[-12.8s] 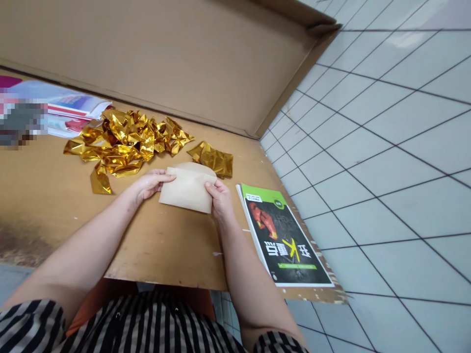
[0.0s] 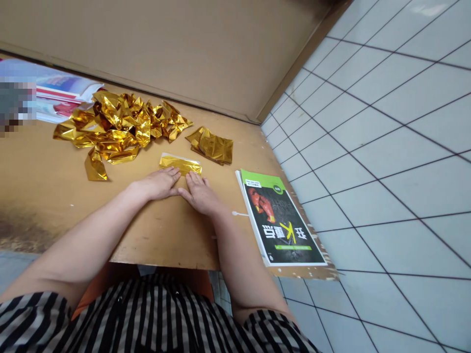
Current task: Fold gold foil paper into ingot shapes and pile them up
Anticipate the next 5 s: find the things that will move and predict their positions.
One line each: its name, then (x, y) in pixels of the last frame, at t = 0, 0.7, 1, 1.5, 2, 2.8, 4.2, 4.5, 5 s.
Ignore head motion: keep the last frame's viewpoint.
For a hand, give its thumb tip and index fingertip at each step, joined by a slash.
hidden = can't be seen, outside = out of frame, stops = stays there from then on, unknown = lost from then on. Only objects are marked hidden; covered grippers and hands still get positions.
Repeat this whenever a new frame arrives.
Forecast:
left hand: (180, 191)/(180, 174) (180, 185)/(179, 178) (180, 182)/(177, 179) (171, 170)/(174, 173) (166, 166)/(169, 152) (160, 167)/(168, 169) (171, 181)/(171, 175) (169, 174)/(165, 175) (163, 165)/(159, 169)
right hand: (175, 185)/(183, 174) (182, 184)/(188, 175) (186, 182)/(190, 176) (195, 172)/(194, 175) (198, 174)/(199, 159) (202, 178)/(190, 176) (195, 185)/(190, 176) (197, 183)/(192, 180) (193, 174)/(192, 181)

